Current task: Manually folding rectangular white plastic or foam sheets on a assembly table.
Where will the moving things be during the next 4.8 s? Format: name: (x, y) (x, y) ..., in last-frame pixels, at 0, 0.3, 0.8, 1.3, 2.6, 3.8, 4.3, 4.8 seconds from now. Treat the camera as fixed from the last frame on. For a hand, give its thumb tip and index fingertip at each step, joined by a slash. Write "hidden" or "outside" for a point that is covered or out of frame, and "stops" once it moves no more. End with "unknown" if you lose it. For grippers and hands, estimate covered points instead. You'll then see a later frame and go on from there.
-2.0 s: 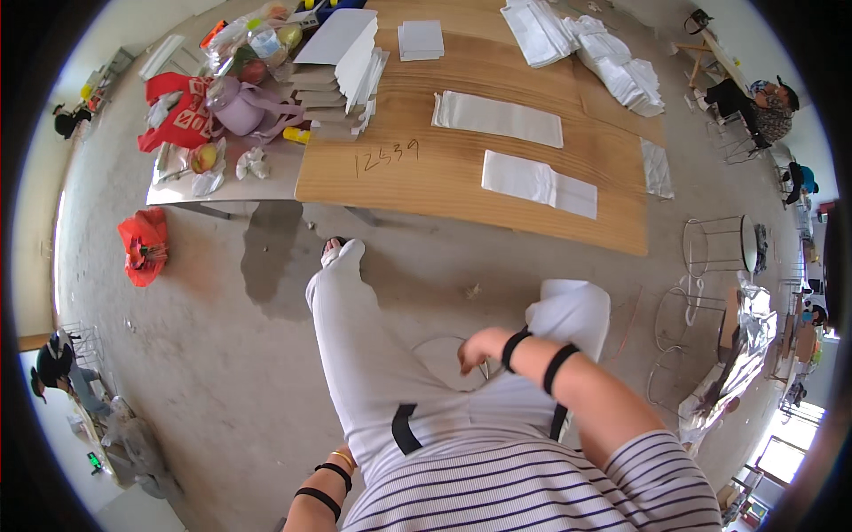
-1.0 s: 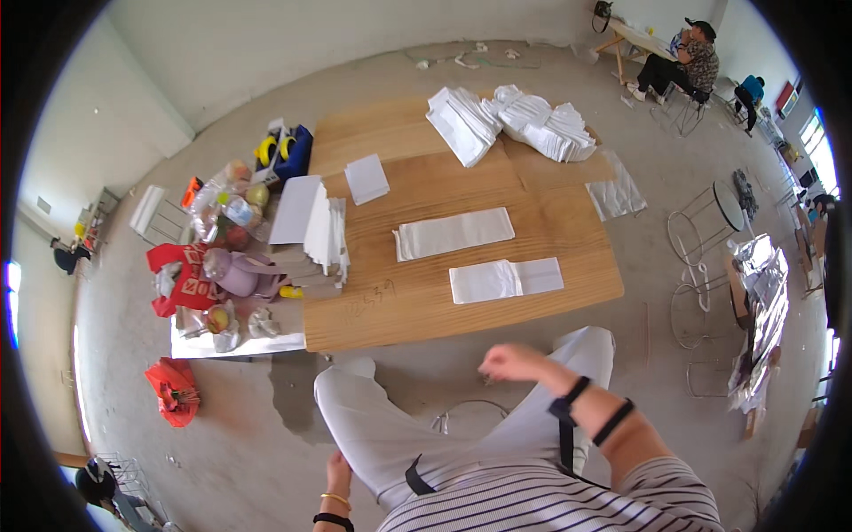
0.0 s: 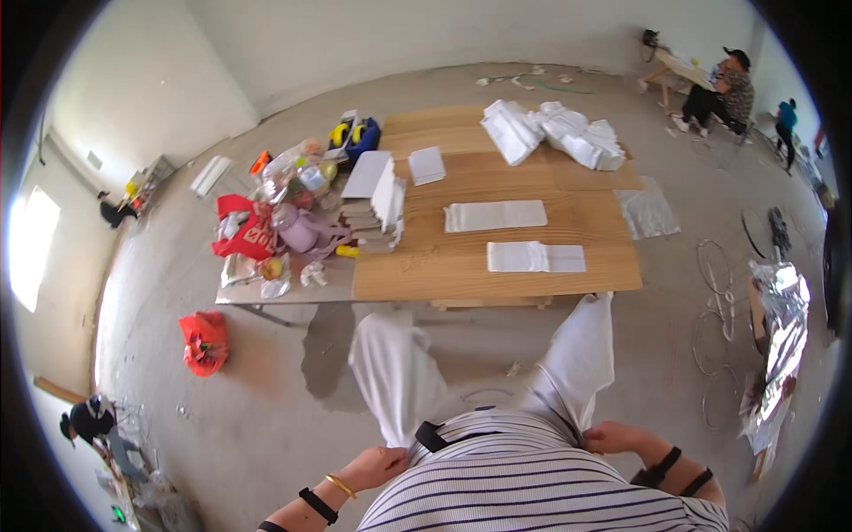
white rectangular plastic sheet: (495, 215) (495, 215) (495, 215) (499, 219) (481, 261) (476, 271) (474, 263) (478, 257)
left hand: (406, 461)/(401, 463) (422, 350)/(428, 345) (493, 250)/(494, 237) (508, 251)/(505, 227) (488, 303)/(485, 277) (432, 279)/(429, 277) (477, 313)/(470, 279) (477, 300)/(472, 269)
right hand: (577, 437)/(582, 443) (580, 318)/(583, 320) (564, 274)/(569, 277) (550, 285)/(564, 263) (507, 269)/(524, 283) (522, 277)/(531, 287) (528, 280)/(536, 265) (534, 270)/(541, 261)

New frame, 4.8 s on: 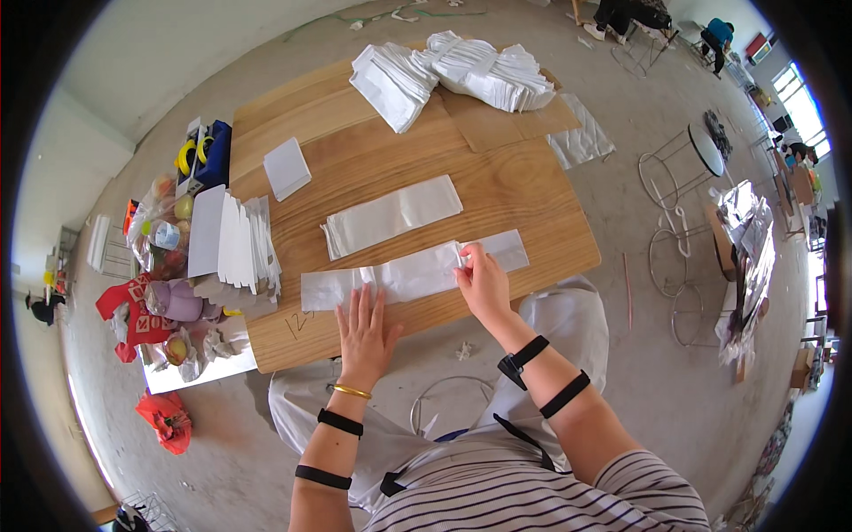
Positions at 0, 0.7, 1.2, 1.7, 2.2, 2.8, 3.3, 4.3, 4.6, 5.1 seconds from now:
folded white sheet bundle: (469, 261) (462, 262) (427, 272) (432, 274) (435, 271) (470, 264) (470, 254) (464, 256) stops
left hand: (398, 326)/(379, 289) (450, 297)/(431, 256) (407, 297)/(379, 260) (443, 306)/(418, 267) (439, 307)/(413, 270) (459, 296)/(439, 255) (467, 284)/(446, 224) (400, 316)/(377, 284) (402, 318)/(373, 286) (478, 303)/(458, 259)
right hand: (458, 269)/(465, 255) (517, 257)/(528, 253) (458, 265)/(465, 262) (492, 278)/(502, 270) (441, 295)/(450, 290) (513, 252)/(524, 247) unknown

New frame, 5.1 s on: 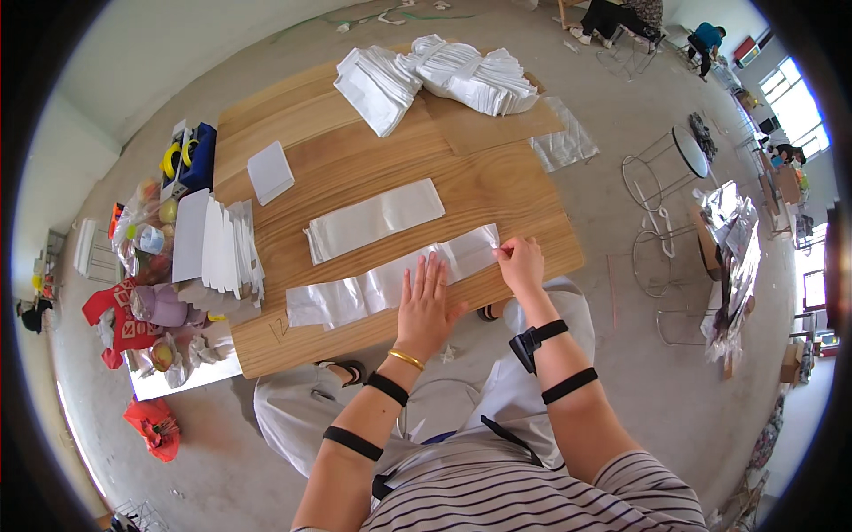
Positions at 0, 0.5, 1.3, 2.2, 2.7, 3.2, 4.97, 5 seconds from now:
folded white sheet bundle: (443, 262) (424, 269) (413, 272) (412, 272) (405, 279) (397, 281) (428, 265) (431, 265)
white rectangular plastic sheet: (361, 295) (360, 295) (359, 294) (361, 294) (363, 293) (363, 293) (406, 276) (408, 275)
left hand: (462, 306)/(442, 262) (459, 306)/(446, 267) (398, 329)/(393, 311) (444, 308)/(419, 266) (354, 306)/(320, 277) (309, 308)/(292, 308) (414, 321)/(394, 283) (415, 321)/(396, 283)
right hand: (494, 250)/(508, 249) (453, 258)/(456, 243) (406, 295)/(399, 283) (446, 280)/(441, 256) (433, 287)/(434, 250) (398, 313)/(394, 275) (476, 256)/(487, 244) (468, 261)/(479, 243)

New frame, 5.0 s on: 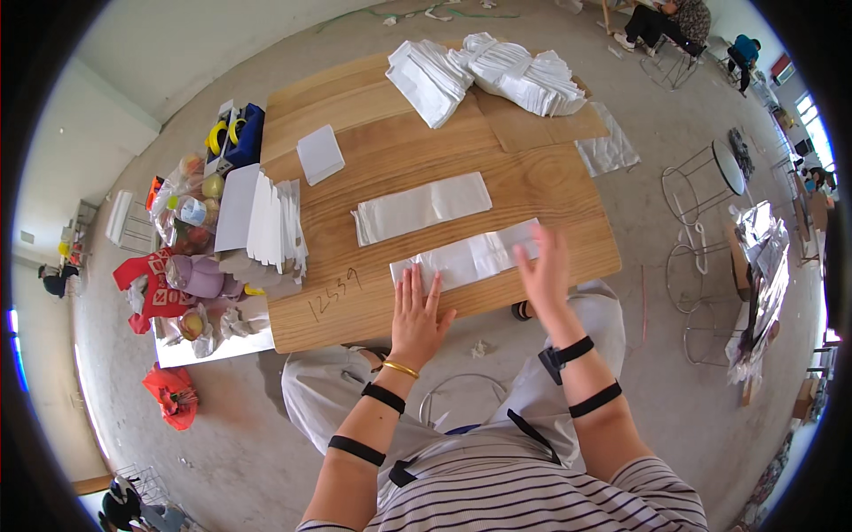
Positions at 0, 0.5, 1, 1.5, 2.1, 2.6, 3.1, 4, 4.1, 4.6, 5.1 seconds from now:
left hand: (453, 310)/(437, 271) (452, 309)/(435, 268) (447, 306)/(403, 265) (494, 289)/(464, 248) (500, 291)/(478, 247) (452, 303)/(436, 260) (453, 306)/(435, 261) (438, 296)/(433, 259) (439, 294)/(433, 257) (397, 223)/(396, 199) (389, 214)/(386, 195)
right hand: (510, 255)/(521, 239) (438, 297)/(442, 255) (440, 296)/(443, 254) (499, 258)/(506, 231) (503, 264)/(505, 247) (477, 262)/(487, 258) (484, 258)/(493, 249) (430, 287)/(439, 244) (433, 291)/(440, 249) (458, 284)/(465, 256) (463, 285)/(468, 261)

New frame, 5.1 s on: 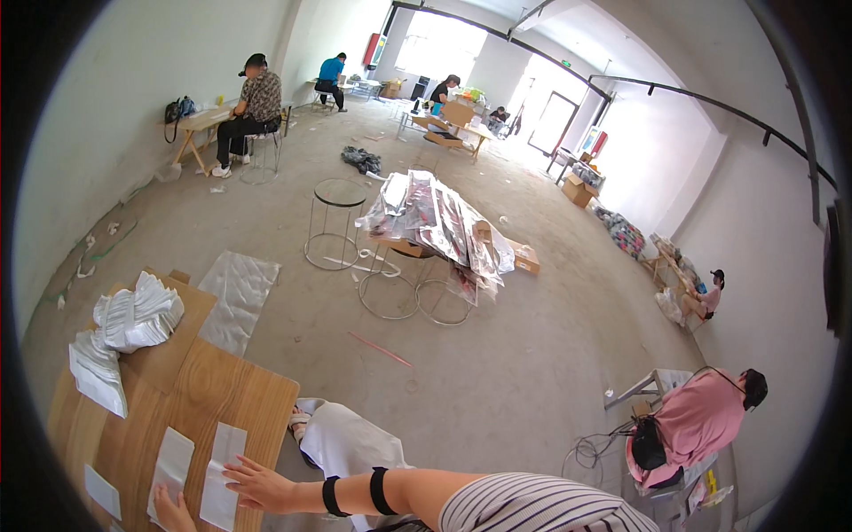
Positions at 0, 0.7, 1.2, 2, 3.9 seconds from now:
white rectangular plastic sheet: (170, 473) (170, 473) (170, 473) (170, 473) (158, 499)
left hand: (175, 497)/(159, 485) (179, 487)/(166, 484) (179, 491)/(166, 484) (179, 488)/(168, 481) (185, 513)/(163, 496)

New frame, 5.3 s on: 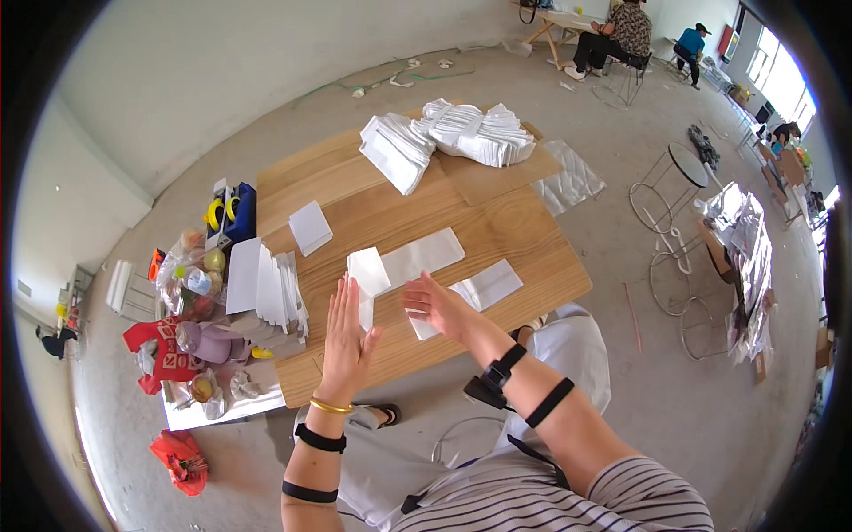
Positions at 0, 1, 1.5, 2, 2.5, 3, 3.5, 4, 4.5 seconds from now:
white rectangular plastic sheet: (367, 282) (421, 323) (421, 326) (419, 323) (403, 338) (403, 344) (399, 330) stops
left hand: (385, 324)/(354, 277) (436, 338)/(420, 328) (427, 343)/(421, 336) (394, 336)/(392, 335) (354, 353)/(352, 353) (426, 380)/(400, 347) (420, 358)/(387, 330) (420, 352)/(387, 326) (483, 330)/(457, 293)
right hand: (423, 274)/(407, 285) (424, 320)/(430, 318) (418, 325)/(433, 325) (415, 332)/(430, 329) (455, 335)/(462, 333) (464, 331)/(470, 330) (459, 305)/(467, 293) (462, 303)/(473, 292) (514, 276)/(523, 267)

